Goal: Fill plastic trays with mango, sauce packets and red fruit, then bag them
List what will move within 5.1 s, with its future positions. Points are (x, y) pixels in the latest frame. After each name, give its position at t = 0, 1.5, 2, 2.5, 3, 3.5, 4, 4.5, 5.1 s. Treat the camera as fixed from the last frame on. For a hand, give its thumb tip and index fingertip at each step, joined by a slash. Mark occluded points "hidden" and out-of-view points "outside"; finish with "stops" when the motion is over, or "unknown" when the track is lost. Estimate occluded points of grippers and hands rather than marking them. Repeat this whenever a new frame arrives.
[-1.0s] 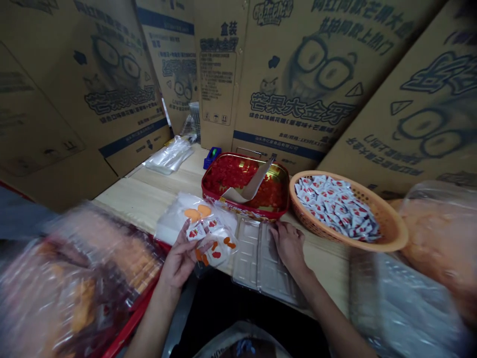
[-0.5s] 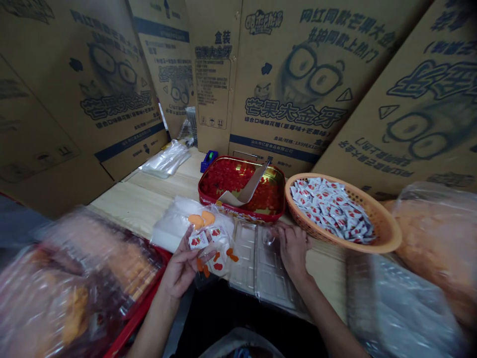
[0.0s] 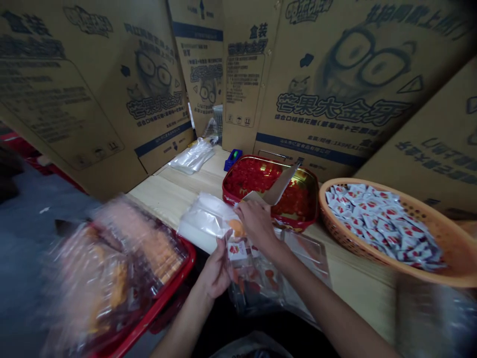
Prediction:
plastic tray filled with mango, sauce packets and red fruit: (247, 263) (261, 267) (266, 273) (288, 270) (297, 270) (280, 267) (301, 259) (307, 200) (297, 218)
clear plastic tray lid: (256, 254) (260, 265) (265, 271) (287, 268) (295, 267) (279, 265) (301, 256) (310, 198) (299, 216)
clear plastic bag: hidden hidden hidden (222, 231) (232, 222) (261, 273) (268, 266) (276, 265) (268, 258)
left hand: (222, 237)/(233, 230) (250, 254)/(246, 240) (248, 247)/(252, 243) (230, 217)/(234, 215) (232, 209)/(231, 211) (254, 234)/(246, 239) (249, 245)/(246, 248) (267, 265)/(256, 253) (256, 251)/(246, 247)
right hand: (235, 209)/(238, 212) (282, 240)/(275, 237) (276, 245)/(270, 245) (302, 248)/(294, 242) (318, 252)/(316, 246) (299, 243)/(294, 234) (321, 240)/(316, 236) (337, 202)/(334, 194) (325, 212)/(324, 205)

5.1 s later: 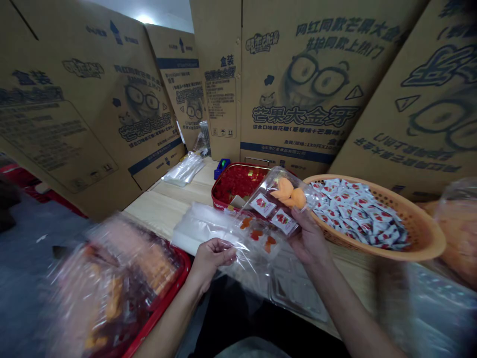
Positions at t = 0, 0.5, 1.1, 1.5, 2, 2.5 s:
plastic tray filled with mango, sauce packets and red fruit: (271, 215) (268, 220) (247, 243) (234, 274) (200, 291) (143, 247)
clear plastic tray lid: (271, 213) (268, 218) (247, 241) (234, 272) (200, 289) (142, 245)
clear plastic bag: (250, 255) (250, 252) (244, 255) (232, 274) (198, 287) (135, 245)
left hand: (237, 249)/(231, 247) (234, 247)/(228, 245) (234, 245)/(233, 245) (226, 250)/(228, 239) (194, 272)/(196, 259) (82, 227)/(99, 206)
right hand: (290, 207)/(292, 201) (289, 211)/(292, 208) (261, 227)/(261, 219) (246, 239)/(245, 225) (220, 251)/(220, 220) (150, 217)/(164, 205)

